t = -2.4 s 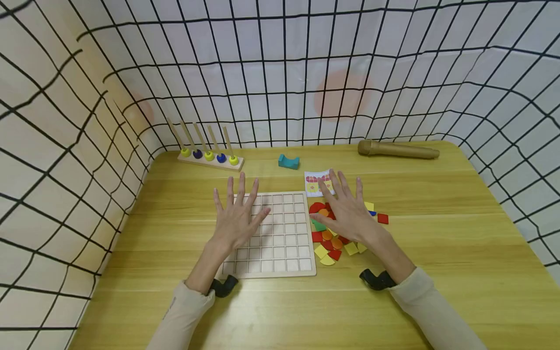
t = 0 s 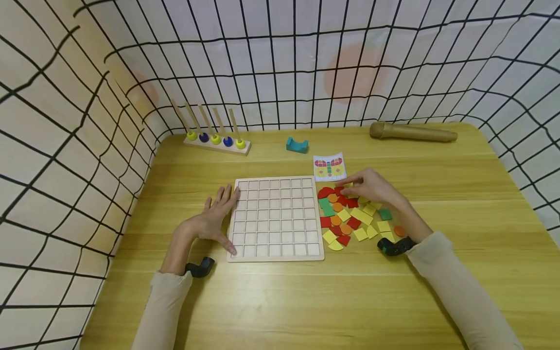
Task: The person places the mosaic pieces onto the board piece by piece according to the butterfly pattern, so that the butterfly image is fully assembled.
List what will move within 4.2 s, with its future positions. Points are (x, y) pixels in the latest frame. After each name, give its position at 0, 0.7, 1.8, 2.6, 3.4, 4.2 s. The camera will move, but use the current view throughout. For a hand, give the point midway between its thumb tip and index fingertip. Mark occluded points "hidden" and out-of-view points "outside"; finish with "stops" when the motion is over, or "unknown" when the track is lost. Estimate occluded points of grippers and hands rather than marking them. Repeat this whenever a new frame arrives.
red quarter-circle mosaic piece: (339, 191) (339, 191) (341, 189) (341, 189) (339, 188) (311, 184)
right hand: (342, 189) (341, 188) (343, 189) (344, 189) (339, 188) (311, 185)

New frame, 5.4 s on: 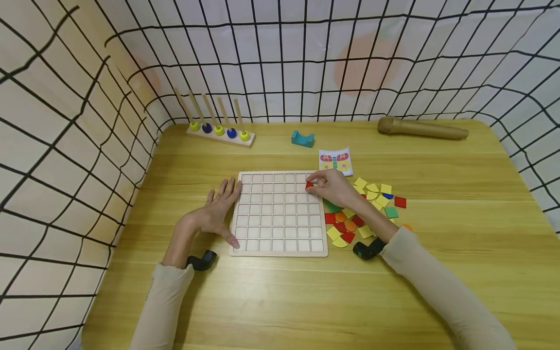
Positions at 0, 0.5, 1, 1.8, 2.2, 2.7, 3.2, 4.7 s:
orange round mosaic piece: (338, 195) (338, 195) (338, 195) (338, 195) (338, 195) (337, 192) (338, 193) (302, 186)
right hand: (309, 186) (312, 186) (311, 186) (321, 179) (345, 188) (340, 194) (340, 196) (305, 187)

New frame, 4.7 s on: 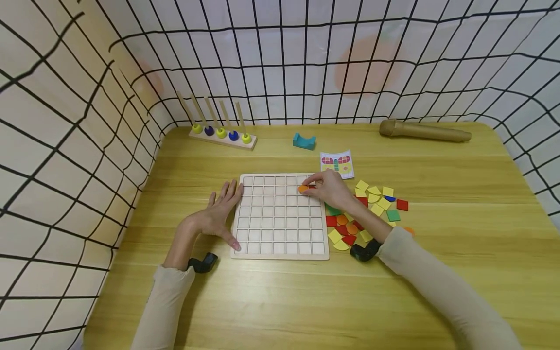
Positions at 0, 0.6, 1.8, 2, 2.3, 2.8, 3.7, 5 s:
red quarter-circle mosaic piece: (334, 187) (334, 187) (334, 187) (334, 187) (336, 188) (337, 186) (292, 189) (291, 191)
right hand: (306, 189) (311, 185) (337, 190) (336, 190) (337, 189) (340, 187) (294, 191) (296, 188)

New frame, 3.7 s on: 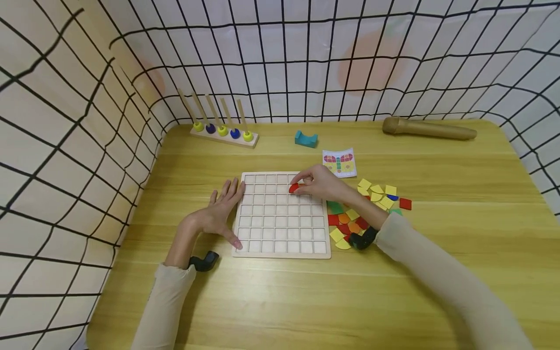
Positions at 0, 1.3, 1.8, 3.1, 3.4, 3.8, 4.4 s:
right hand: (296, 189) (298, 187) (345, 183) (358, 201) (360, 199) (357, 198) (350, 197)

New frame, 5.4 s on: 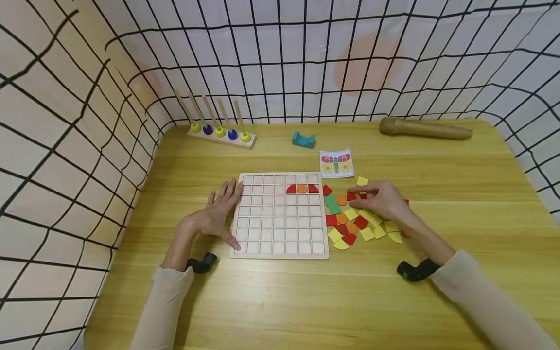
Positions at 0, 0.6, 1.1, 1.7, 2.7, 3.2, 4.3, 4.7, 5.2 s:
red quarter-circle mosaic piece: (351, 196) (342, 192) (314, 196) stops
right hand: (353, 197) (342, 193) (315, 198) (314, 199) (321, 195) (324, 199) (323, 191) (348, 192) (349, 194)

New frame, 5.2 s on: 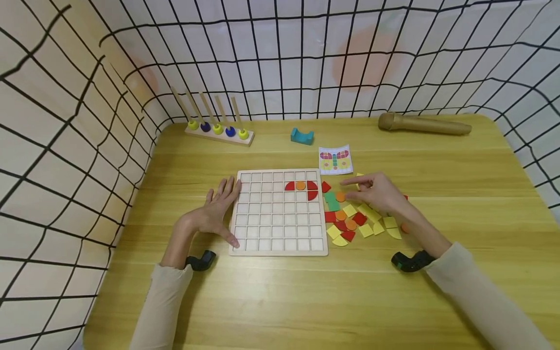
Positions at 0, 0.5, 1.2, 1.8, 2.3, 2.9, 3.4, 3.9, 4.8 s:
red square mosaic piece: (364, 195) (364, 195) (360, 194) (311, 192) (301, 195) stops
red square mosaic piece: (401, 200) (401, 200) (401, 200) (401, 200) (401, 200) (401, 200) (401, 200) (401, 200) (390, 190)
right hand: (347, 191) (371, 195) (365, 196) (318, 193) (307, 196) (317, 192) (391, 188) (410, 199) (394, 191)

